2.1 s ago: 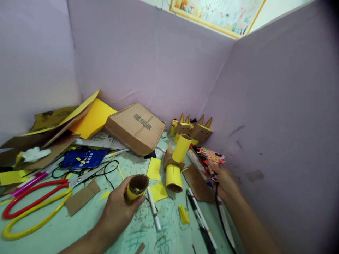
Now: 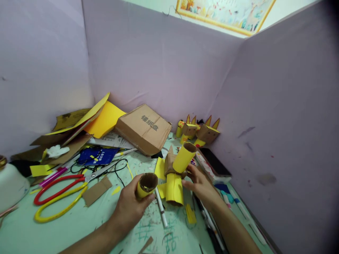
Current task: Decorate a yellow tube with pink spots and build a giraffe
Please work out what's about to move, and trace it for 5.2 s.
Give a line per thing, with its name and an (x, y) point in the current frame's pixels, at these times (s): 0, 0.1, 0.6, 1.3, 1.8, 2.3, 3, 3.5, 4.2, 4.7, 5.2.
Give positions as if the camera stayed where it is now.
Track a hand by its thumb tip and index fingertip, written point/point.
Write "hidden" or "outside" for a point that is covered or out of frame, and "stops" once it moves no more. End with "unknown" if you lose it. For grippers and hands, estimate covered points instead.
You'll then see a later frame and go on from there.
short yellow cardboard tube: (146, 186) (146, 185) (149, 174) (150, 177) (155, 186) (152, 188) (149, 180) (148, 185) (148, 182) (146, 182) (142, 186)
cardboard giraffe with pink-spotted yellow tube: (176, 171) (177, 171) (171, 171) (179, 161) (179, 165) (178, 169) (182, 166) (175, 169) (179, 167) (180, 169) (179, 170)
left hand: (152, 192)/(150, 183) (153, 192)/(149, 182) (159, 184)/(154, 173) (163, 188)/(159, 174) (164, 198)/(165, 182) (165, 198)/(163, 179) (159, 192)/(153, 177) (160, 193)/(156, 175) (157, 193)/(152, 174) (157, 189)/(151, 174) (155, 190)/(151, 174)
right hand: (181, 181)/(181, 164) (186, 175)/(186, 163) (178, 164)/(179, 166) (186, 161)/(190, 153) (181, 167)/(199, 160) (180, 171)/(200, 165) (184, 168)/(202, 164) (174, 173)/(196, 168) (179, 170)/(200, 165) (181, 172)/(203, 167) unknown

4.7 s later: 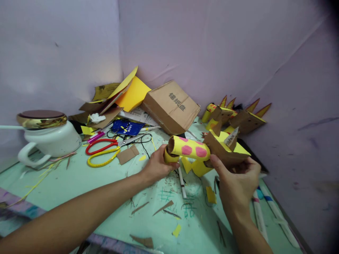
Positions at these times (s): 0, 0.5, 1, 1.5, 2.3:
short yellow cardboard tube: (171, 156) (167, 158) (168, 158) (168, 162) (169, 164)
cardboard giraffe with pink-spotted yellow tube: (209, 151) (208, 151) (206, 152) (206, 154) (200, 154)
left hand: (180, 164)/(175, 150) (180, 164)/(176, 150) (179, 165)/(175, 149) (177, 167)/(174, 148) (164, 165)/(155, 148)

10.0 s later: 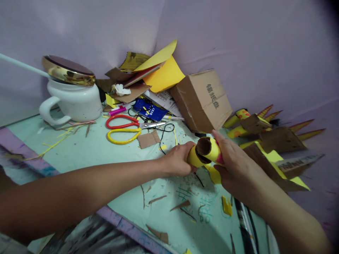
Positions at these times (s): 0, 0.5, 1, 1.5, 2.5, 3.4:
short yellow cardboard tube: (195, 157) (195, 158) (198, 160) (201, 161) (211, 164) (199, 158)
cardboard giraffe with pink-spotted yellow tube: (250, 159) (250, 160) (244, 163) (238, 161) (245, 159) (227, 160)
left hand: (195, 170)/(200, 153) (196, 171)/(201, 149) (187, 160)/(196, 133) (208, 171)/(201, 142) (230, 171)/(214, 149) (212, 170)/(206, 148)
right hand: (217, 161)/(210, 131) (215, 161)/(208, 132) (267, 214)/(276, 213) (235, 184)/(236, 160) (236, 176)/(233, 159) (218, 173)/(220, 161)

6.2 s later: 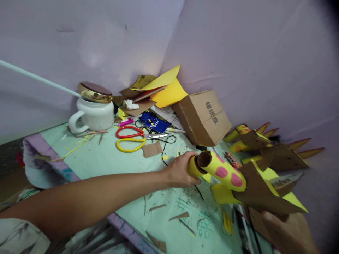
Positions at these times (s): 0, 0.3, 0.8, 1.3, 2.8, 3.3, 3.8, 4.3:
short yellow cardboard tube: (195, 167) (195, 167) (195, 167) (191, 168) (196, 163) (190, 174) (192, 176) (196, 179)
cardboard giraffe with pink-spotted yellow tube: (245, 183) (245, 182) (244, 183) (243, 182) (276, 183) (271, 184) (273, 185) (267, 186)
left hand: (202, 185)/(202, 157) (202, 185)/(201, 157) (201, 185)/(201, 157) (194, 184)/(200, 155) (203, 177)/(196, 156) (189, 192)/(190, 159) (185, 183)/(199, 167) (187, 197)/(191, 156)
right hand: (256, 204)/(249, 196) (260, 206)/(264, 177) (291, 218)/(307, 194) (275, 211)/(281, 182) (295, 207)/(297, 189) (283, 201)/(285, 189) (274, 201)/(285, 195) (264, 198)/(277, 192)

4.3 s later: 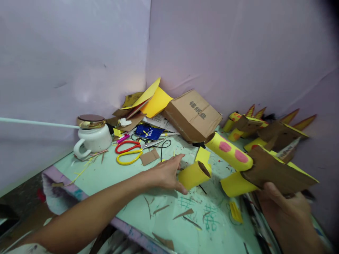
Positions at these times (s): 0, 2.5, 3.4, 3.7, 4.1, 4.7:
short yellow cardboard tube: (193, 176) (191, 163) (191, 165) (191, 166) (193, 165) (197, 162)
cardboard giraffe with pink-spotted yellow tube: (254, 166) hidden (236, 168) (237, 170) (241, 162) (243, 161)
left hand: (187, 194)/(185, 155) (193, 174)/(194, 160) (195, 176)/(194, 155) (196, 176)/(196, 155) (200, 178)/(198, 155) (205, 177)/(204, 163)

